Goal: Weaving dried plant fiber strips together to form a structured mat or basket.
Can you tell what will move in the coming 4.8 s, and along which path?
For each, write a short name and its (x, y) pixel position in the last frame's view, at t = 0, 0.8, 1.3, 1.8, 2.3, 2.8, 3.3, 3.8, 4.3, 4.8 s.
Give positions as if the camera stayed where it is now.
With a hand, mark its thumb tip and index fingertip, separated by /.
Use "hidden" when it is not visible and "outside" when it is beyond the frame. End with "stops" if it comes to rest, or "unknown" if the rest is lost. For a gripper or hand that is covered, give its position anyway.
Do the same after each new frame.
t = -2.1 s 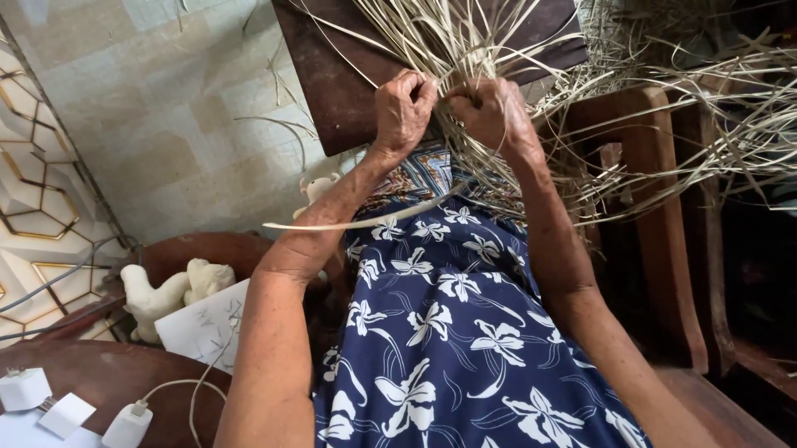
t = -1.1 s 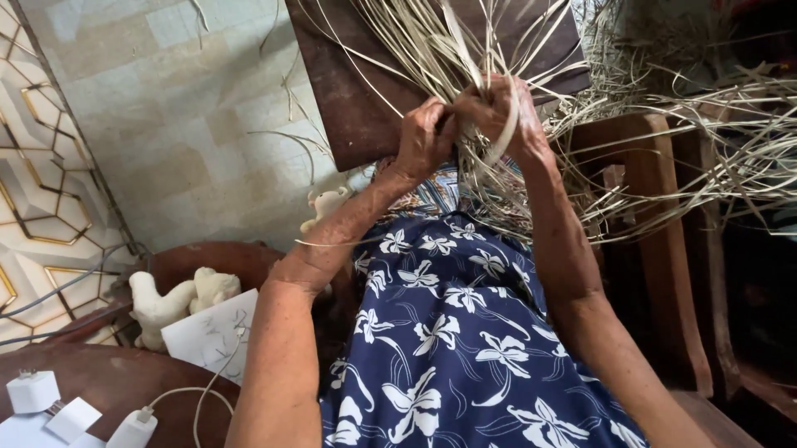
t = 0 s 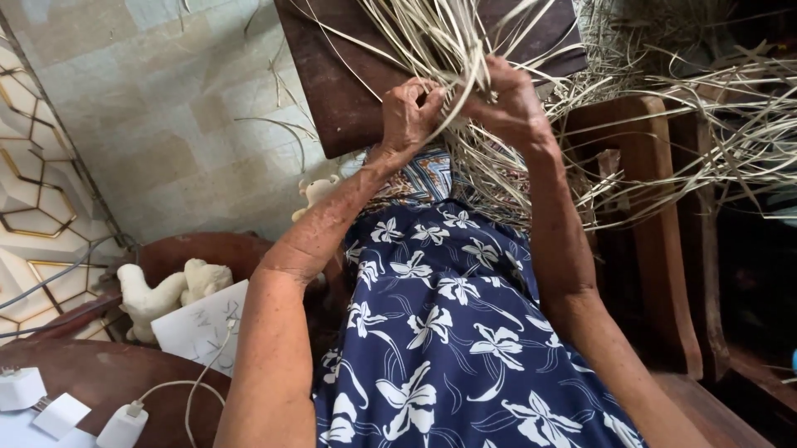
left hand: (436, 87)/(439, 98) (446, 84)/(445, 96) (451, 88)/(452, 98) (452, 98)/(451, 97) (447, 90)/(442, 80) (438, 85)/(436, 95) (443, 86)/(433, 87) (451, 95)/(436, 85) (442, 96)/(449, 105) (447, 87)/(441, 81)
right hand: (460, 100)/(462, 94) (455, 119)/(459, 117) (460, 101)/(474, 127) (459, 76)/(464, 91) (460, 79)/(458, 77) (445, 113)/(452, 106) (461, 118)/(463, 129) (463, 116)/(463, 122) (445, 91)/(456, 93) (453, 85)/(456, 88)

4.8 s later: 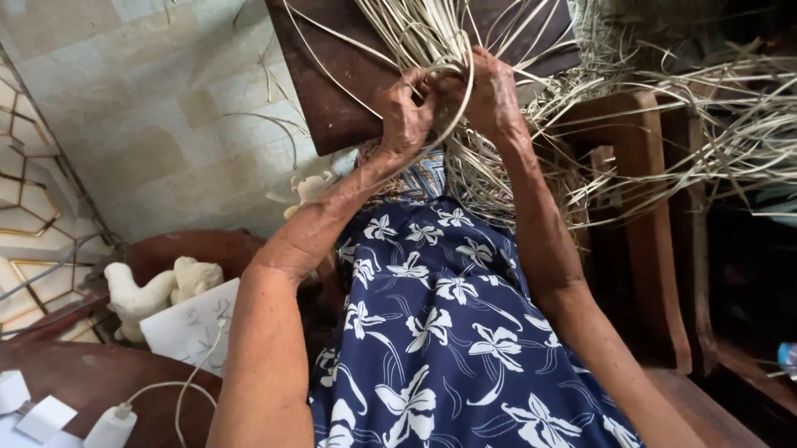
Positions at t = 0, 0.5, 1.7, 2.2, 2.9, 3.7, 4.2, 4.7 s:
partly woven fiber piece with long loose ends: (446, 82) (460, 94) (465, 93) (458, 85) (456, 87) (455, 95) stops
left hand: (440, 79)/(435, 73) (443, 80)/(441, 88) (455, 91)/(457, 94) (444, 93)/(423, 75) (438, 87)/(434, 78) (439, 82)/(445, 82) (445, 89)/(427, 80) (441, 88)/(439, 95)
right hand: (447, 77)/(449, 80) (464, 87)/(466, 91) (460, 71)/(468, 85) (452, 78)/(455, 79) (454, 87)/(448, 88) (452, 112)/(460, 86) (444, 110)/(443, 103) (465, 115)/(477, 137)

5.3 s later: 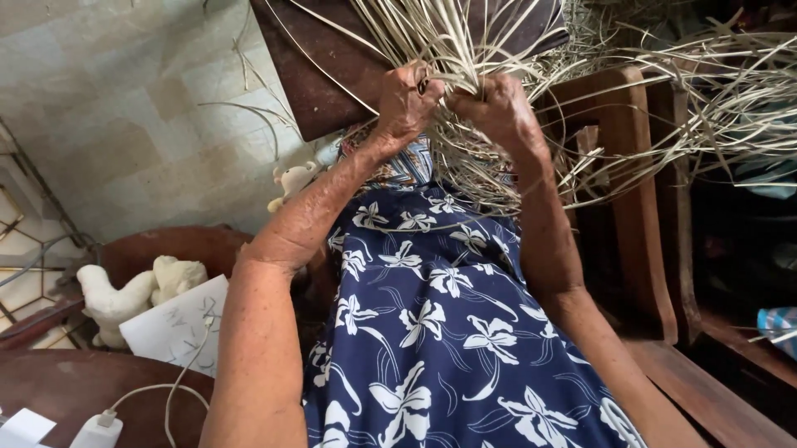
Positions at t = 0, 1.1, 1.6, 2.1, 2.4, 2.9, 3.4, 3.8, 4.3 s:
partly woven fiber piece with long loose ends: (453, 82) (460, 82) (468, 88) (471, 89) (460, 86) (461, 63) (453, 63) (458, 47) (453, 48)
left hand: (438, 73)/(434, 84) (446, 71)/(433, 78) (455, 59)/(448, 65) (465, 37)/(457, 27) outside (375, 19)/(372, 15) (420, 85)/(410, 79) (428, 61)/(417, 58) (405, 49)/(401, 57)
right hand: (453, 95)/(463, 107) (432, 152)/(428, 116) (451, 136)/(464, 91) (449, 134)/(460, 102) (461, 143)/(467, 108) (459, 112)/(464, 81) (451, 112)/(460, 83) (445, 105)/(462, 73) (475, 126)/(478, 89)

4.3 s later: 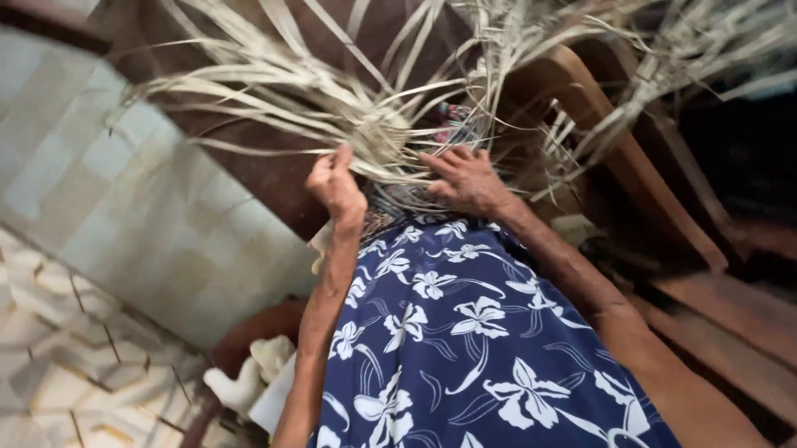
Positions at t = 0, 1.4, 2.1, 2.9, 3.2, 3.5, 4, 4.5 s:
single long dried fiber strip: hidden (667, 30) (457, 191) (479, 226) (440, 147) (319, 187) (431, 147) (437, 171)
left hand: (346, 148)/(347, 153) (321, 202)/(336, 201) (443, 223)/(440, 208) (446, 305)/(452, 306) (152, 341)/(145, 326) outside (386, 189)/(396, 181) (413, 222)/(422, 223)
right hand: (429, 189)/(419, 153) (643, 50)/(654, 41) (466, 190)/(469, 189) (508, 157)/(507, 174) (619, 35)/(612, 56) (695, 23)/(685, 30) (456, 106)/(491, 129) (463, 90)/(479, 89)

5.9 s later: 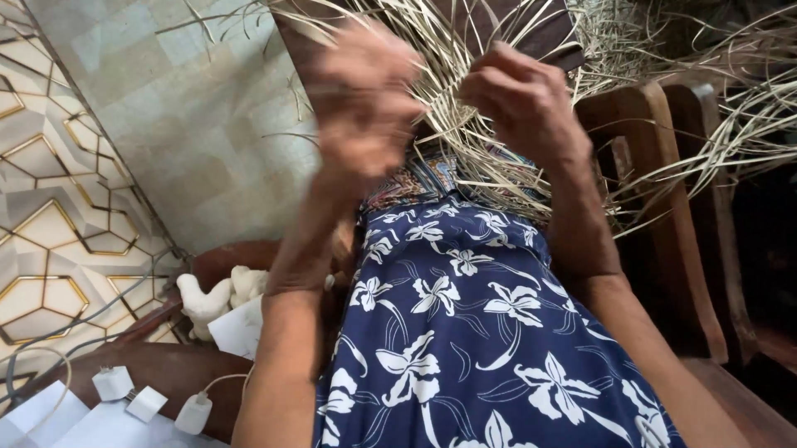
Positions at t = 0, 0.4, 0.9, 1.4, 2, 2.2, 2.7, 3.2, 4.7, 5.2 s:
partly woven fiber piece with long loose ends: (446, 109) (446, 109) (446, 109) (464, 104) (454, 106) (453, 106) (455, 108) (461, 108) (504, 112) (514, 113)
single long dried fiber strip: (441, 92) (441, 100) (408, 106) (450, 88) (438, 95) (440, 93) (489, 81) (391, 103) (354, 84) (351, 77)
left hand: (401, 129)/(425, 120) (443, 98)/(439, 96) (270, 104)/(279, 107) (444, 111)/(413, 120) (418, 97)/(419, 100) (418, 105)/(428, 100) (425, 105)/(419, 123) (435, 109)/(431, 117) (443, 110)/(430, 127) (451, 110)/(424, 130)
right hand: (460, 87)/(462, 92) (449, 89)/(453, 92) (529, 91)/(529, 102) (481, 66)/(487, 72) (470, 70)/(472, 70) (473, 70)/(473, 68) (614, 18)/(611, 21) (415, 203)/(418, 155) outside outside

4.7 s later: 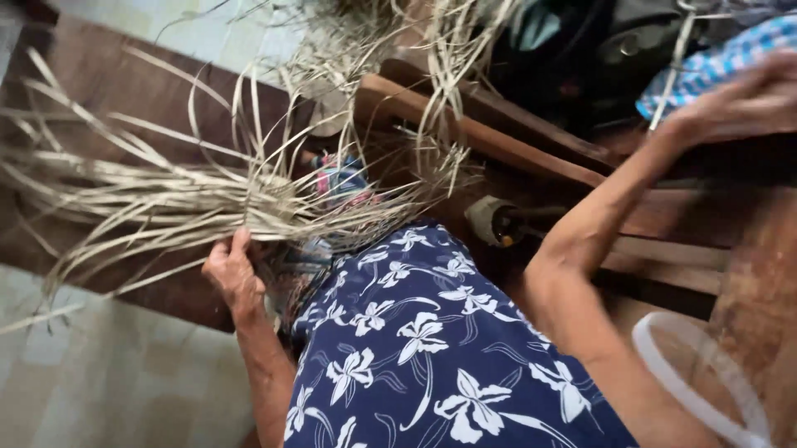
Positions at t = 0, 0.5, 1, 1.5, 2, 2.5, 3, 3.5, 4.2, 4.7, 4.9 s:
partly woven fiber piece with long loose ends: (264, 204) (268, 202) (238, 216) (222, 217) (238, 225) (239, 230) (238, 227) (249, 226) (248, 222) (235, 229) (237, 229)
single long dried fiber strip: (149, 281) (137, 282) (153, 269) (219, 240) (237, 239) (235, 243) (261, 231) (289, 188) (254, 235) (237, 214) (233, 201)
left hand: (243, 228)/(247, 247) (246, 224)/(239, 257) (230, 227)/(243, 248) (241, 231)/(241, 237) (247, 237)/(248, 239) (240, 238)/(246, 243) (239, 240)/(247, 239) (237, 236)/(245, 243) (239, 234)/(247, 242) (229, 237)/(243, 245) (239, 239)/(242, 239)
right hand: (795, 60)/(752, 89) (519, 97)/(522, 72) (221, 209)/(225, 215) (227, 246)/(227, 236) (242, 240)/(240, 234) (239, 237)/(242, 235) (245, 245)/(248, 244) (239, 220)/(247, 230) (266, 241)/(266, 235) (224, 235)/(238, 240) (219, 231)/(224, 226)

